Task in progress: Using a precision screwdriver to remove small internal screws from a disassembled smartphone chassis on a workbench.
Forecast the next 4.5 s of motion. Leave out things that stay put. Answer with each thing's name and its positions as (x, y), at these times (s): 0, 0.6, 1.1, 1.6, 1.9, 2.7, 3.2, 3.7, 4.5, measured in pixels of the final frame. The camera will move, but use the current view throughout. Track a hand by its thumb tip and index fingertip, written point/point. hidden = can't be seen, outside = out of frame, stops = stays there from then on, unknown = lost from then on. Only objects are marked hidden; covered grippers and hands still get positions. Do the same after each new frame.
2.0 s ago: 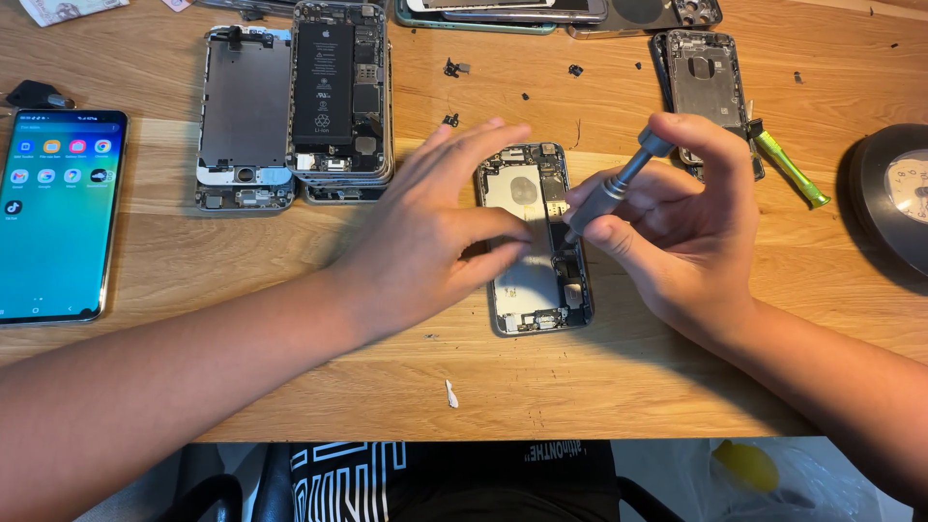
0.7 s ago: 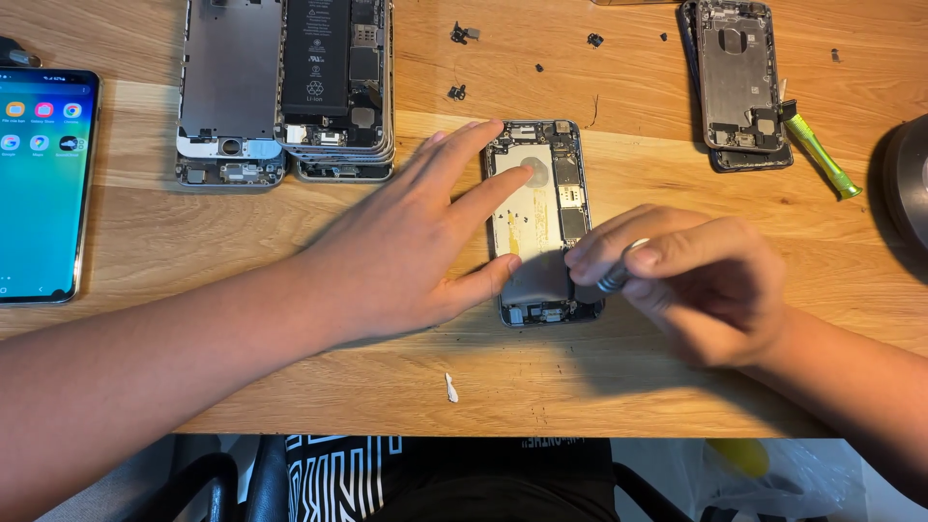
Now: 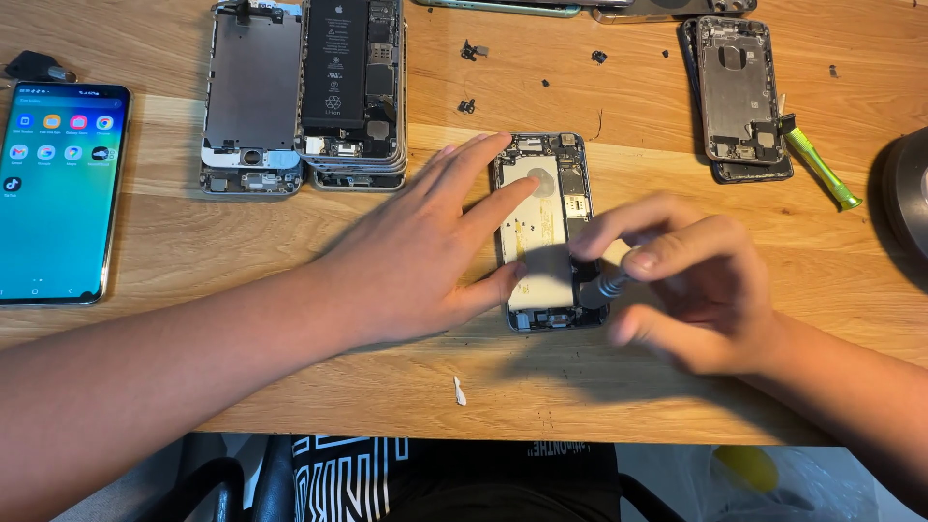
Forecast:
gray metal precision screwdriver: (608, 287) (605, 278) (623, 241) (631, 195) (646, 186) (586, 289) (583, 294) (593, 307) (595, 298)
left hand: (535, 282)/(536, 176) (530, 278)/(531, 180) (531, 289)/(531, 178) (559, 284)/(558, 268) (530, 239)/(534, 225) (534, 262)/(522, 157) stops
right hand: (613, 327)/(644, 268) (634, 286)/(626, 258) (620, 276)/(664, 195) (611, 235)/(690, 138) (620, 223)/(710, 130) (589, 317)/(614, 264) (582, 326)/(614, 274) (594, 360)/(627, 299) (599, 313)/(633, 283)

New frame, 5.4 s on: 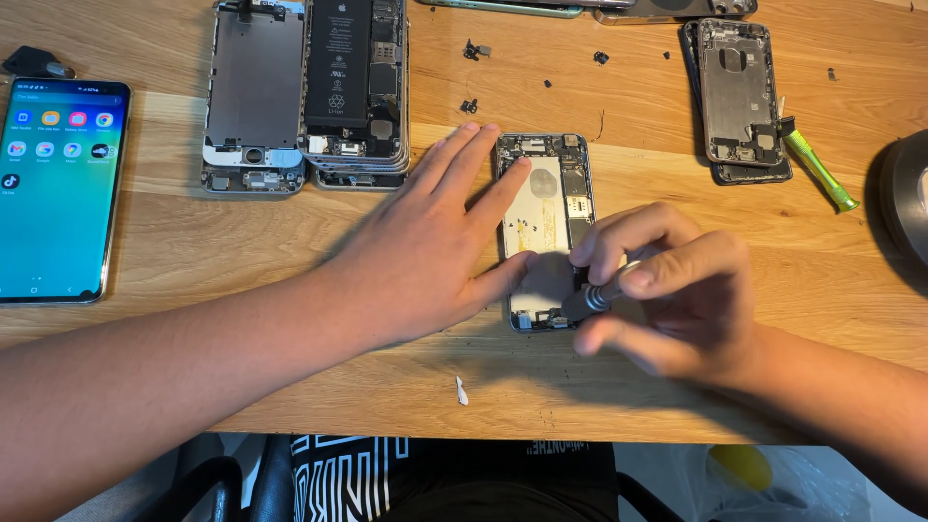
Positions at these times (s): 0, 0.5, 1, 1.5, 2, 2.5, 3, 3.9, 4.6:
gray metal precision screwdriver: (596, 297) (583, 286) (581, 277) (585, 277) (576, 288) (588, 263) (591, 263) (635, 197) (610, 279)
left hand: (539, 263)/(525, 159) (536, 263)/(524, 159) (535, 264)/(524, 159) (535, 265)/(523, 160) (538, 267)/(522, 158) (534, 265)/(525, 162) (535, 262)/(524, 160) (554, 276)/(563, 262) (536, 265)/(551, 200)
right hand: (587, 348)/(647, 285) (577, 317)/(609, 262) (578, 313)/(605, 250) (583, 316)/(610, 247) (599, 295)/(594, 268) (587, 304)/(609, 219) (585, 304)/(618, 219) (608, 245)/(688, 146) (604, 315)/(645, 256)

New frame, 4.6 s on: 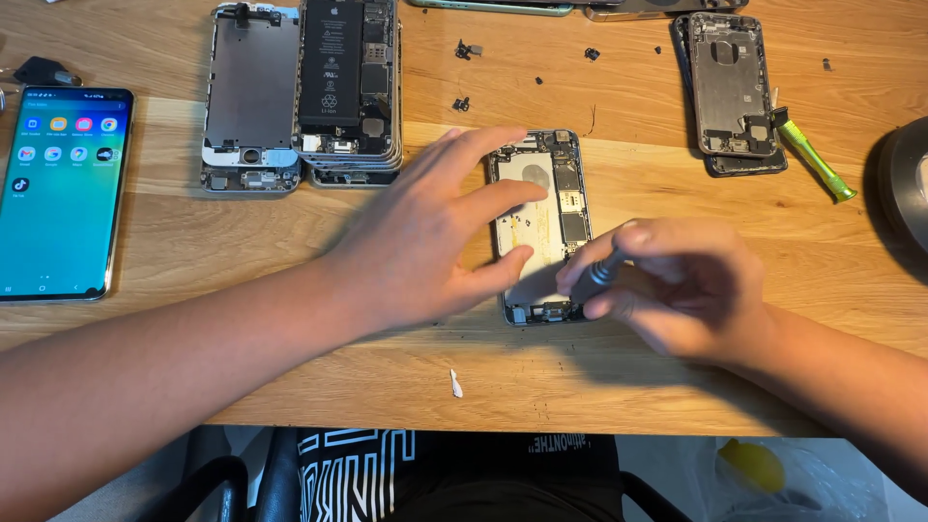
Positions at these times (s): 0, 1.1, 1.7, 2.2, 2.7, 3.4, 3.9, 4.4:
gray metal precision screwdriver: (602, 271) (603, 286) (601, 285) (592, 287) (599, 290) (586, 285) (615, 198) (593, 238)
left hand: (529, 259)/(544, 195) (527, 303)/(541, 187) (526, 302)/(540, 184) (531, 302)/(540, 187) (529, 302)/(541, 188) (533, 306)/(540, 187) (548, 299)/(544, 255) (533, 276)/(526, 253)
right hand: (599, 308)/(635, 246) (606, 323)/(648, 266) (593, 336)/(645, 266) (611, 296)/(615, 273) (591, 338)/(636, 274) (604, 320)/(607, 262) (597, 246)/(654, 144) (586, 280)/(635, 193)

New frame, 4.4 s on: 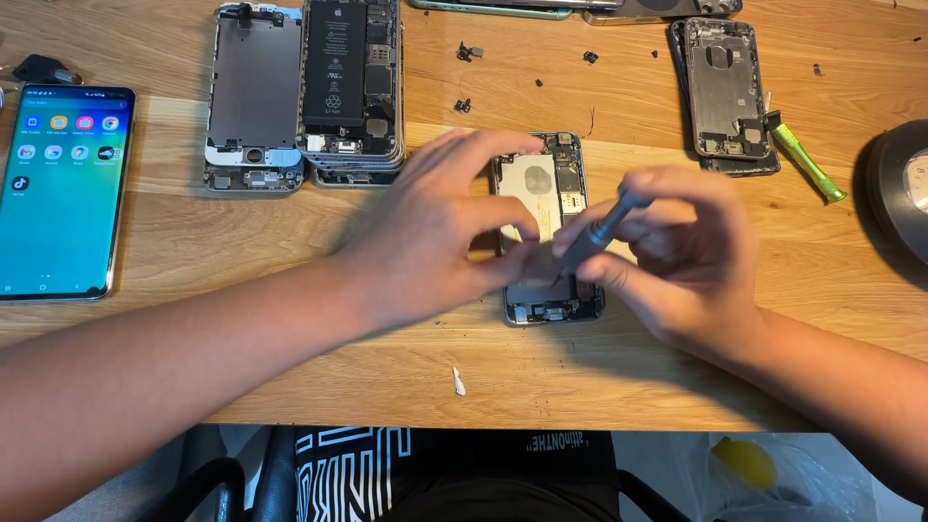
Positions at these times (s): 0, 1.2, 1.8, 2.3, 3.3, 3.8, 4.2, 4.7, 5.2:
gray metal precision screwdriver: (596, 236) (556, 288) (553, 284) (558, 277) (550, 264) (547, 259) (554, 281) stops
left hand: (536, 274)/(528, 252) (532, 245)/(540, 179) (513, 213)/(537, 177) (506, 211)/(535, 168) (493, 219)/(534, 167) (488, 224)/(532, 166) stops
right hand: (588, 278)/(637, 192) (545, 345)/(576, 273) (586, 294)/(582, 273) (569, 300)/(604, 255) (544, 298)/(576, 231) (540, 301)/(573, 224) (543, 338)/(580, 268) (568, 284)/(567, 268) (548, 340)/(587, 264)

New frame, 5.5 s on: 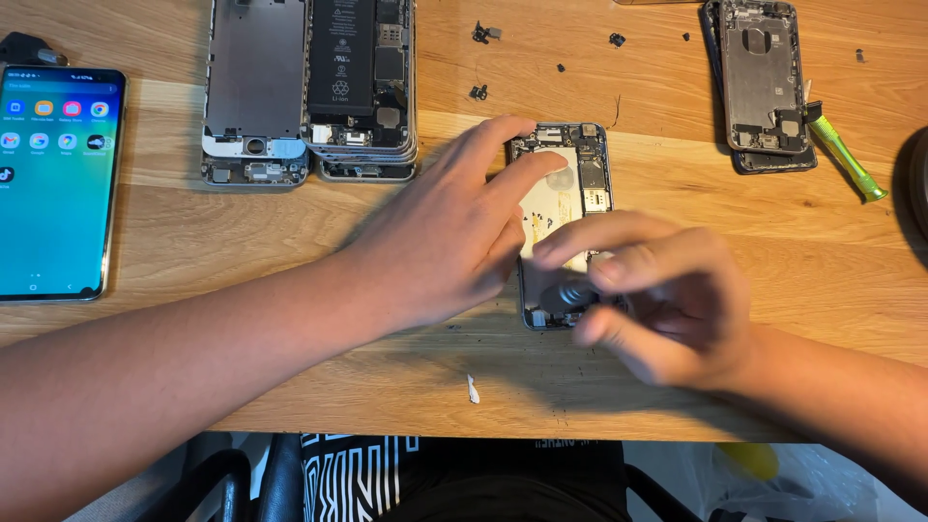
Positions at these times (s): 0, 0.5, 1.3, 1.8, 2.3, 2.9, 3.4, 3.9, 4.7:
gray metal precision screwdriver: (573, 294) (576, 300) (661, 159) (663, 155) (586, 267) (593, 288) (593, 281) (582, 288) (599, 289)
left hand: (506, 231)/(555, 163) (512, 219)/(557, 161) (533, 232)/(555, 211) (561, 249)/(549, 240) (544, 256)/(568, 195) (544, 252)/(569, 195) (549, 257)/(570, 194) (543, 261)/(568, 192) (538, 246)/(563, 191)
right hand: (586, 332)/(612, 275) (558, 337)/(616, 298) (639, 196)/(728, 92) (632, 195)/(728, 97) (576, 309)/(624, 236) (593, 353)/(631, 276) (594, 321)/(638, 257) (602, 294)/(612, 274) (600, 333)/(631, 267)

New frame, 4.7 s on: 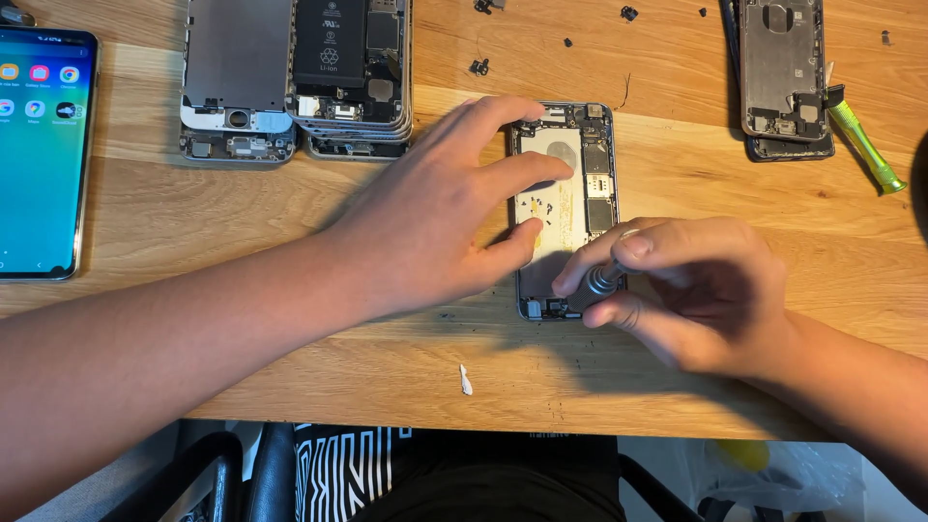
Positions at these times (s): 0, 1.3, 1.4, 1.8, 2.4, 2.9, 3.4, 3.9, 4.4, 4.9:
gray metal precision screwdriver: (600, 280) (614, 295) (607, 294) (608, 293) (616, 242) (652, 153) (661, 217) (628, 275) (624, 286) (638, 293)
left hand: (537, 233)/(565, 174) (542, 233)/(572, 174) (540, 236)/(570, 174) (538, 240)/(569, 175) (542, 250)/(573, 180) (580, 279)/(565, 257) (551, 227)/(569, 194) (541, 338)/(582, 176) (553, 326)/(579, 179) (549, 324)/(582, 178)
right hand: (599, 326)/(636, 257) (632, 304)/(643, 282) (617, 334)/(630, 286) (599, 342)/(652, 276) (604, 291)/(648, 189) (621, 208)/(709, 78) (651, 257)/(712, 166) (628, 323)/(670, 251) (640, 327)/(663, 266) (637, 350)/(684, 279)

